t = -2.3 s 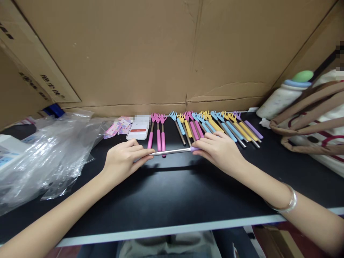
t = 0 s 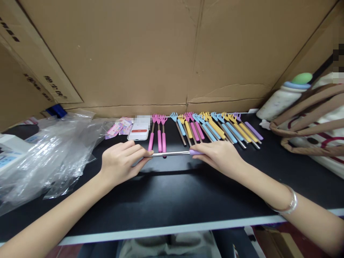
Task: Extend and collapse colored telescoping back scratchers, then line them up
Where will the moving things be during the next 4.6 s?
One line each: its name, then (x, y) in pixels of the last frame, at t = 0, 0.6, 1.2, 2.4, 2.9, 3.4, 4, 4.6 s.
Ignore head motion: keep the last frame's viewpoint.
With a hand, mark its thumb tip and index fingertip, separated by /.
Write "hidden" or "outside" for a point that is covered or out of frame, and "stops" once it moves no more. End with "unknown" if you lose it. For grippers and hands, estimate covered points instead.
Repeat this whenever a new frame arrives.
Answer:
purple telescoping back scratcher: (175, 153) (172, 150) (171, 143) (167, 138) (168, 137) (169, 142) (168, 143) (168, 147)
left hand: (148, 155)/(148, 154) (146, 152)/(150, 148) (138, 142)/(142, 139) (125, 127)/(129, 130) (126, 127)/(130, 131) (130, 133)/(134, 138) (126, 135)/(131, 141) (129, 138)/(133, 144)
right hand: (192, 155)/(193, 151) (194, 151)/(194, 146) (197, 146)/(199, 142) (203, 140)/(203, 137) (211, 130)/(212, 129) (212, 133)/(212, 134) (211, 132)/(209, 134) (208, 135)/(205, 138)

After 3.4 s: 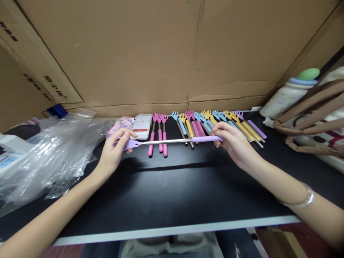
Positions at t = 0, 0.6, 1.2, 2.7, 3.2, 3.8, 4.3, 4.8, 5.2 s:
purple telescoping back scratcher: (170, 141) (169, 143) (169, 146) (170, 149) (172, 151) (171, 151) (168, 149) (169, 144) (170, 144)
left hand: (131, 133)/(134, 138) (127, 134)/(131, 141) (129, 138)/(133, 144) (137, 140)/(140, 147) (140, 143)/(143, 149) (140, 142)/(144, 148) (134, 138)/(136, 140) (133, 136)/(134, 138) (134, 138)/(134, 137)
right hand: (214, 132)/(215, 133) (213, 131)/(211, 133) (210, 134)/(207, 137) (203, 141)/(201, 142) (201, 143)/(200, 144) (200, 144)/(199, 146) (198, 145)/(199, 142) (202, 139)/(205, 139) (203, 138)/(206, 139)

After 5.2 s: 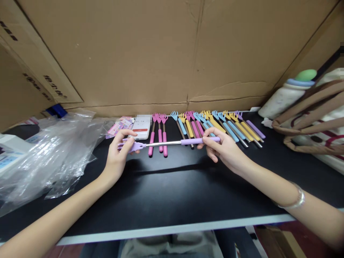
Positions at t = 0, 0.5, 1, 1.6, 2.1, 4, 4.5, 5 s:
purple telescoping back scratcher: (170, 143) (169, 146) (170, 146) (169, 145) (181, 160) (180, 143) (183, 140) (177, 143)
left hand: (134, 138)/(134, 137) (137, 141)/(136, 141) (137, 141)/(137, 143) (135, 139)/(136, 141) (152, 152)/(153, 153) unknown
right hand: (203, 137)/(206, 139) (199, 141)/(203, 144) (202, 142)/(205, 143) (203, 142)/(204, 144) (191, 161)/(194, 161) (254, 138)/(259, 134) (281, 138)/(282, 131) (278, 138)/(278, 134)

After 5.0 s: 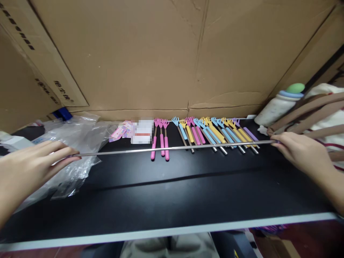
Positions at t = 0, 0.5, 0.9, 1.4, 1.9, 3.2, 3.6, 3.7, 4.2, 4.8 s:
purple telescoping back scratcher: (178, 148) (178, 144) (176, 152) (178, 158) (186, 166) (183, 149) (185, 146) (183, 145) (182, 145) (192, 153)
left hand: (76, 156)/(72, 153) (85, 149)/(85, 147) (119, 155)/(118, 154) (142, 162)/(138, 164) (161, 167)/(154, 166) (99, 151)/(91, 155) (86, 146)/(78, 149) (88, 148)/(79, 150) (90, 148)/(83, 149) (138, 156)/(130, 159)
right hand: (273, 145)/(272, 141) (269, 145)/(267, 142) (230, 152)/(228, 151) (214, 159)/(213, 157) (191, 165)/(194, 167) (261, 147)/(264, 144) (273, 142)/(280, 141) (271, 144)/(277, 142) (272, 144)/(273, 140) (230, 151)/(234, 152)

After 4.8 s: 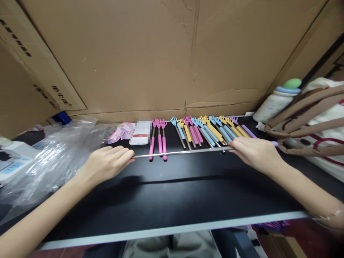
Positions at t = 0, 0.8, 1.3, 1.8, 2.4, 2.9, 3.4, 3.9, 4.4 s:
purple telescoping back scratcher: (189, 151) (186, 165) (185, 151) (183, 141) (182, 147) (183, 150) (184, 159) (187, 166) (186, 158)
left hand: (135, 157)/(128, 159) (164, 167)/(157, 170) (129, 156)/(122, 157) (90, 150)/(82, 152) (94, 155)/(90, 153) unknown
right hand: (227, 149)/(231, 150) (187, 165)/(191, 167) (223, 150)/(228, 151) (267, 135)/(272, 139) (264, 143)/(269, 144) (257, 145)/(258, 142) (214, 155)/(219, 159) (191, 164)/(194, 166) (216, 157)/(225, 158)

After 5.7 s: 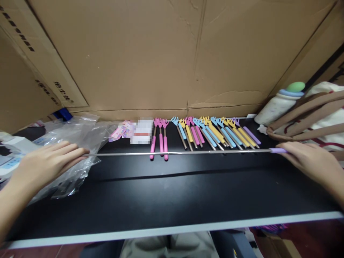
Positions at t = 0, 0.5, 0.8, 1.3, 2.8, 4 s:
purple telescoping back scratcher: (182, 153) (182, 153) (185, 159) (183, 167) (185, 146) (189, 161)
left hand: (84, 155)/(86, 153) (110, 156)/(107, 154) (143, 161)/(135, 164) (161, 168)/(152, 171) (85, 145)/(80, 147) (146, 162)/(140, 164)
right hand: (278, 154)/(276, 150) (253, 150)/(254, 150) (227, 157)/(232, 160) (203, 164)/(208, 168) (274, 145)/(284, 143) (227, 158)/(230, 161)

